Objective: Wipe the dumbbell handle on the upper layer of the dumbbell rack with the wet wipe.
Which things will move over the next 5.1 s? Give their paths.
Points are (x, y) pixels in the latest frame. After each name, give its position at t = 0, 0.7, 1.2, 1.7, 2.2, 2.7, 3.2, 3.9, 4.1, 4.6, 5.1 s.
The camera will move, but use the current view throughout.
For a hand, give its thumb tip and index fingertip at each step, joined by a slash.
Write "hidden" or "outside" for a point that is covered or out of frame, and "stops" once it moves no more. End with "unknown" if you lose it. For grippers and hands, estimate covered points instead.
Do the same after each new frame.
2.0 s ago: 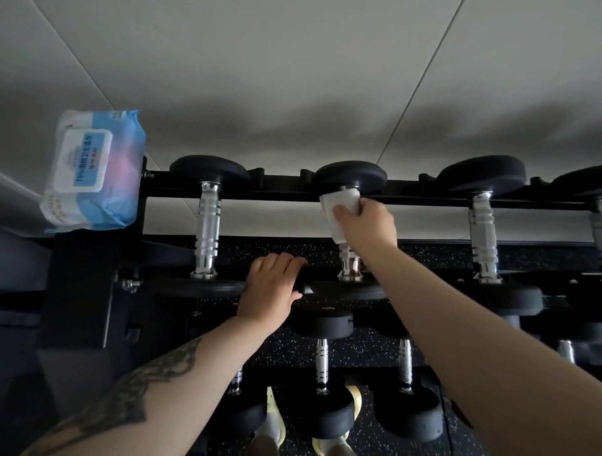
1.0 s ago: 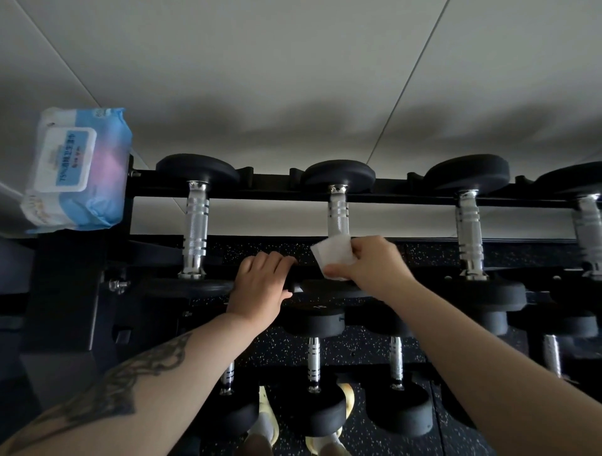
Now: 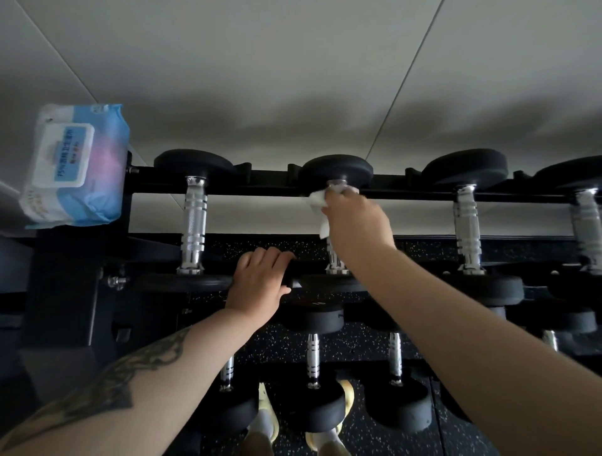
white wet wipe: (323, 205) (338, 212) (330, 190) (333, 186) (316, 202) (320, 257) (327, 252) (339, 202) (342, 224) (350, 259) (542, 246)
left hand: (287, 294)/(287, 260) (287, 292)/(287, 259) (286, 292)/(288, 260) (287, 292)/(288, 259) (286, 293)/(287, 260) (287, 293)/(288, 260) (285, 292)/(287, 260) (285, 295)/(288, 261) (285, 294)/(287, 262) (283, 296)/(285, 262) (361, 345)/(357, 315)
right hand: (333, 210)/(333, 190) (351, 207)/(331, 203) (326, 176)/(340, 190) (340, 179)/(340, 179) (327, 214)/(324, 204) (318, 266)/(318, 262) (348, 267)/(336, 248) (337, 202)/(344, 200) (334, 221)/(349, 225) (338, 258)/(357, 262) (536, 255)/(553, 260)

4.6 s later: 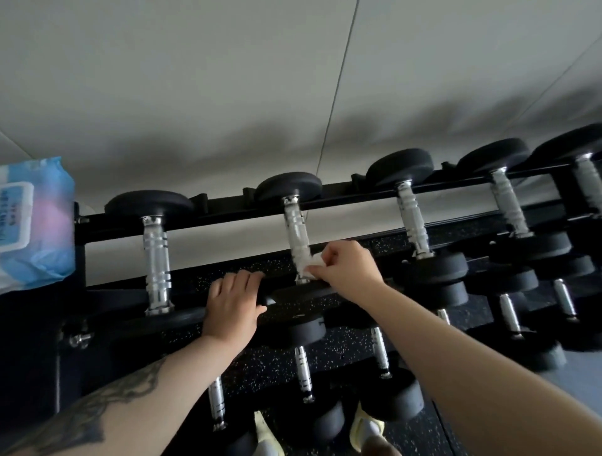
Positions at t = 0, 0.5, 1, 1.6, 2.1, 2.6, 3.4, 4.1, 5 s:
white wet wipe: (315, 266) (469, 223) (416, 223) (409, 186) (414, 192) (413, 242) (433, 240) (403, 188) (395, 201)
left hand: (261, 316)/(257, 282) (342, 345)/(332, 317) (372, 273)/(359, 250) (359, 273)/(358, 252) (358, 282)/(356, 247) stops
right hand: (305, 268)/(322, 268) (466, 231)/(480, 233) (417, 209)/(417, 206) (413, 185)/(419, 187) (409, 194)/(416, 199) (413, 248)/(425, 228) (432, 246)/(426, 251) (412, 195)/(403, 190) (411, 199)/(400, 203)

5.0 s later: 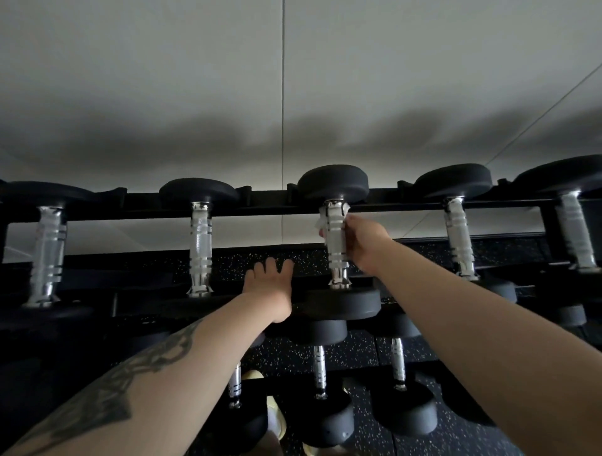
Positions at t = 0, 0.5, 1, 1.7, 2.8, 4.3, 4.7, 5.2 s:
white wet wipe: (328, 219) (337, 261) (326, 272) (321, 211) (342, 263) (332, 263) (330, 266) (473, 259)
left hand: (279, 301)/(286, 263) (279, 300)/(285, 263) (277, 300)/(286, 263) (276, 299)/(286, 262) (282, 301)/(284, 262) (281, 303)/(287, 264) (283, 302)/(286, 265) (350, 364)/(316, 321)
right hand: (345, 219)/(334, 222) (347, 261)/(338, 261) (337, 273)/(332, 271) (342, 231)/(326, 226) (343, 259)/(349, 257) (328, 265)/(353, 270) (333, 272)/(352, 275) (476, 255)/(471, 262)

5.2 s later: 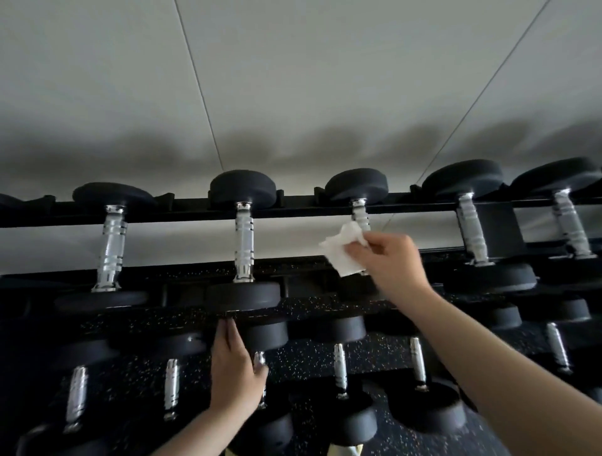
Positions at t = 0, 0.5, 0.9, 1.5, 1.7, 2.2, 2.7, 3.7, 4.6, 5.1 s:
white wet wipe: (343, 248) (407, 248) (358, 242) (365, 255) (365, 254) (377, 255) (356, 262) hidden (367, 241) (354, 222)
left hand: (262, 361)/(230, 319) (315, 315)/(312, 282) (324, 284)/(318, 261) (316, 281)/(328, 264) stops
right hand: (345, 244)/(343, 250) (411, 238)/(418, 224) (354, 254)/(356, 249) (364, 270)/(363, 257) (373, 264)/(368, 258) (392, 258)/(386, 258) (354, 266)/(364, 250) (354, 255)/(348, 252) (368, 243)/(364, 245) (356, 220)/(365, 219)

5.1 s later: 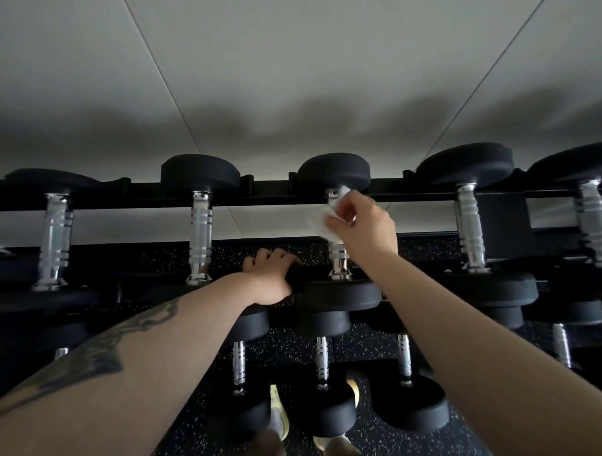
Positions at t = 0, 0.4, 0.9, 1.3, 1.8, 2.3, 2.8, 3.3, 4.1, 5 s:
white wet wipe: (326, 218) (338, 209) (344, 226) (355, 215) (353, 198) (327, 210) (364, 203) (324, 223) (338, 252) (316, 253)
right hand: (329, 216)/(339, 215) (340, 222)/(337, 209) (327, 240)/(336, 221) (350, 212)/(342, 207) (347, 218)/(333, 197) (327, 227)/(324, 218) (342, 210)/(339, 195) (363, 199)/(335, 213) (333, 271)/(324, 272) (343, 211)/(326, 231)

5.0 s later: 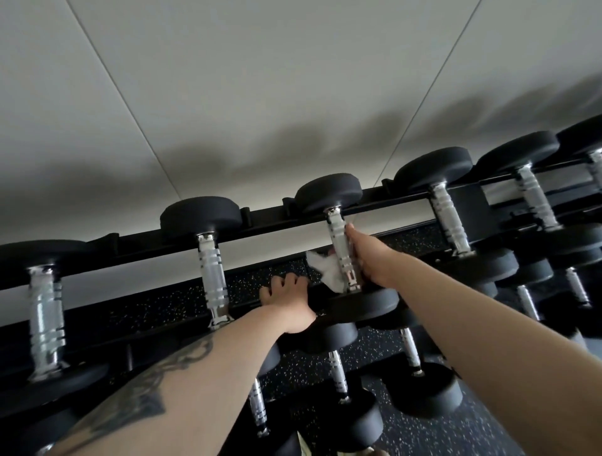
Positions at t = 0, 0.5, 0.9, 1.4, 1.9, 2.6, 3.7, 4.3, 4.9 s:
white wet wipe: (327, 269) (374, 270) (481, 227) (459, 225) (456, 225) (488, 255) (451, 238) (461, 233) (451, 198)
left hand: (311, 308)/(307, 277) (305, 312)/(309, 278) (336, 346)/(300, 308) (407, 272)/(408, 253) (414, 258)/(389, 247) (410, 268)/(391, 249) (416, 260)/(400, 252) stops
right hand: (344, 225)/(331, 247) (373, 269)/(361, 266) (493, 223)/(484, 204) (469, 236)/(461, 244) (459, 238)/(463, 233) (497, 268)/(502, 263) (474, 253)/(454, 247) (463, 237)/(465, 230) (459, 188)/(450, 189)

